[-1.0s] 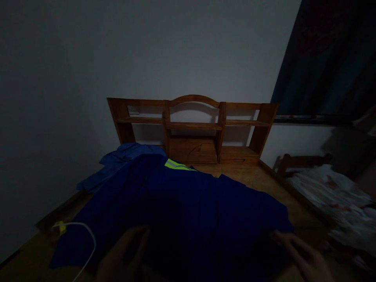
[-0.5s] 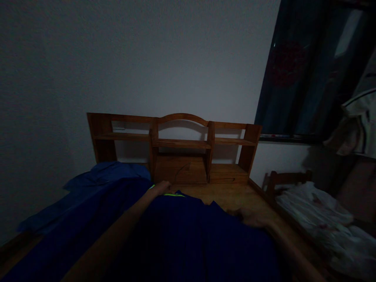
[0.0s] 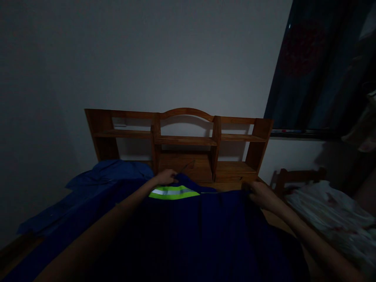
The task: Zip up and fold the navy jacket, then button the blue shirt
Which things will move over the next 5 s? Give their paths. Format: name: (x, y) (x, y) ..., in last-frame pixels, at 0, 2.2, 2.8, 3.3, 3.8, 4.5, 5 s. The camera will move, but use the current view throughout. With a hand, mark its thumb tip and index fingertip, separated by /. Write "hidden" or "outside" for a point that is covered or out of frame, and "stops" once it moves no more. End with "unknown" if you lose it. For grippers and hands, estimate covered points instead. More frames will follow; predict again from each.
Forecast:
navy jacket with reflective stripe: (191, 231) (196, 234) (196, 237) (195, 240) (195, 246) (188, 249) (195, 239)
left hand: (178, 181)/(180, 179) (198, 202)/(192, 190) (198, 202)/(192, 191) (198, 201)/(191, 191) (184, 186)/(185, 186) (186, 151)/(187, 154) (172, 175)/(173, 175)

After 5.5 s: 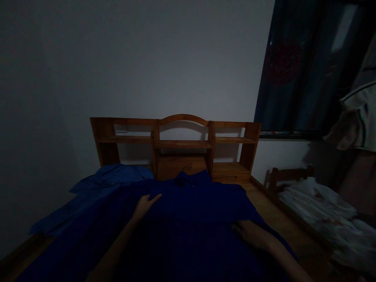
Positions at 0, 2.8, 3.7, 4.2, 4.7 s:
navy jacket with reflective stripe: (191, 226) (193, 234) (196, 226) (196, 230) (196, 231)
left hand: (161, 195)/(158, 199) (160, 151)/(168, 160) unknown

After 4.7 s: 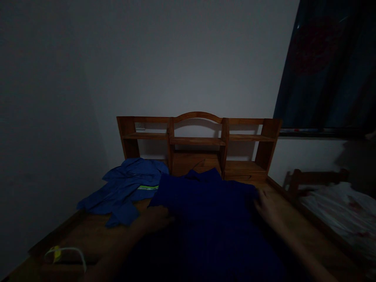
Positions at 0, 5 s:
navy jacket with reflective stripe: (207, 223) (221, 212)

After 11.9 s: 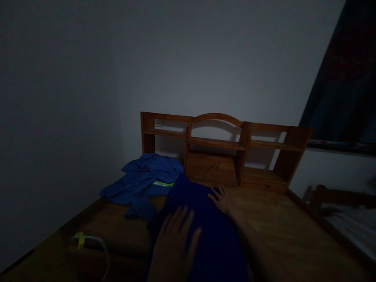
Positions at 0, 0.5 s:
navy jacket with reflective stripe: (201, 229) (207, 238)
left hand: (195, 239)/(195, 217) (179, 241)/(174, 222)
right hand: (209, 195)/(211, 188) (224, 197)/(223, 200)

